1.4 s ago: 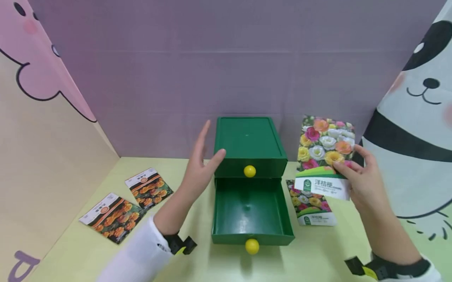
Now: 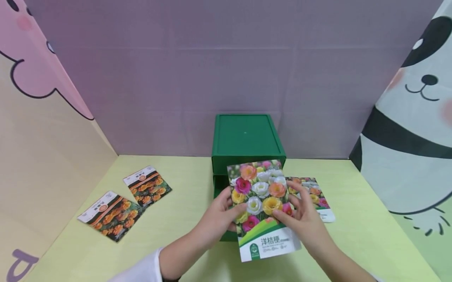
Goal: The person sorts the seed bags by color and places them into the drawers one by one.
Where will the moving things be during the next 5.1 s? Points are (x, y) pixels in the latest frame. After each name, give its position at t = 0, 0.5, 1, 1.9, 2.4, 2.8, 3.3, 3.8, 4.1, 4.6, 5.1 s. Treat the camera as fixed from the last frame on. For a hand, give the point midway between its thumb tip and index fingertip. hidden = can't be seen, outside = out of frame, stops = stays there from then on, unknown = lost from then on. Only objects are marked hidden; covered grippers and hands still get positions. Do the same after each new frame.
multicolored flower seed packet: (262, 209) (256, 222) (251, 211) (253, 202) (252, 202) (251, 202) stops
multicolored flower seed packet: (313, 197) (313, 197) (313, 197) (313, 197) (313, 197) (313, 197) (308, 197) (307, 196) (310, 196) (323, 191) (330, 193)
left hand: (247, 193) (242, 205) (238, 197) (240, 189) (242, 189) (235, 189) (233, 185) (233, 182) (234, 183) (232, 187) (226, 178)
right hand: (280, 193) (310, 176) (318, 180) (315, 192) (315, 193) (315, 192) (317, 191) (321, 189) (322, 187) (341, 181) (354, 181)

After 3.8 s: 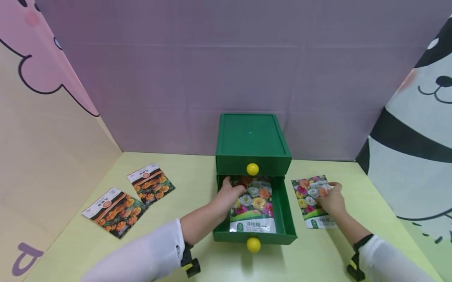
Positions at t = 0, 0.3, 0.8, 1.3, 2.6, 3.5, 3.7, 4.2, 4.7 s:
multicolored flower seed packet: (314, 201) (316, 201) (331, 195) (340, 198) (269, 224) (244, 218) (251, 228) (251, 208) (253, 204)
left hand: (237, 182) (237, 183) (235, 187) (229, 179) (255, 193) (237, 193) (247, 201) (244, 191) (245, 187)
right hand: (326, 191) (328, 190) (348, 184) (361, 185) (288, 199) (260, 265) (257, 258) (254, 245) (251, 248)

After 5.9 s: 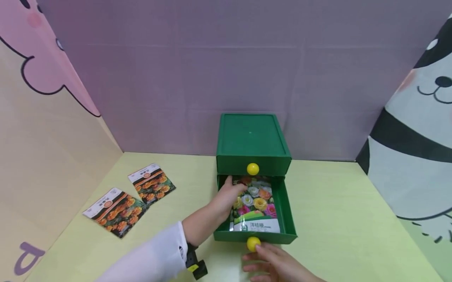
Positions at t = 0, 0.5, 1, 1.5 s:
left hand: (239, 180) (264, 193) (248, 136) (249, 132)

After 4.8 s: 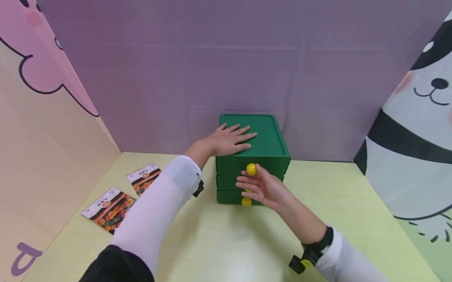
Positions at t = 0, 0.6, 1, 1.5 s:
green drawer with yellow knob: (252, 166) (253, 172) (255, 180) (258, 187)
right hand: (249, 169) (250, 177) (253, 193) (257, 212)

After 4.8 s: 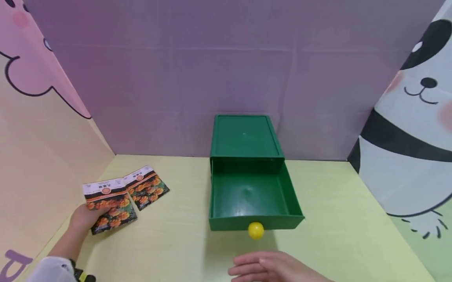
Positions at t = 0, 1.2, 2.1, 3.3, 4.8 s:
orange marigold seed packet: (109, 205) (218, 148) (236, 154) (265, 179) (244, 186)
left hand: (105, 207) (212, 144) (216, 147) (123, 172) (139, 187)
right hand: (246, 256) (252, 145) (258, 154) (285, 176) (265, 179)

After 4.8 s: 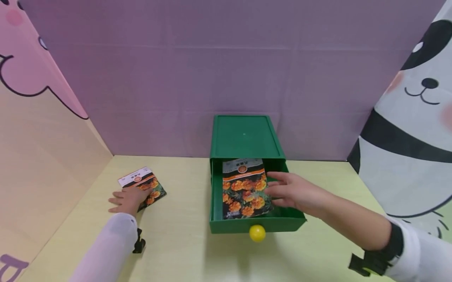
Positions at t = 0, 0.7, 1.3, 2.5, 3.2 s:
orange marigold seed packet: (143, 186) (146, 184) (146, 176) (220, 140) (247, 163)
left hand: (137, 189) (140, 187) (146, 179) (216, 143) (243, 164)
right hand: (267, 180) (274, 170) (276, 164) (268, 158) (266, 162)

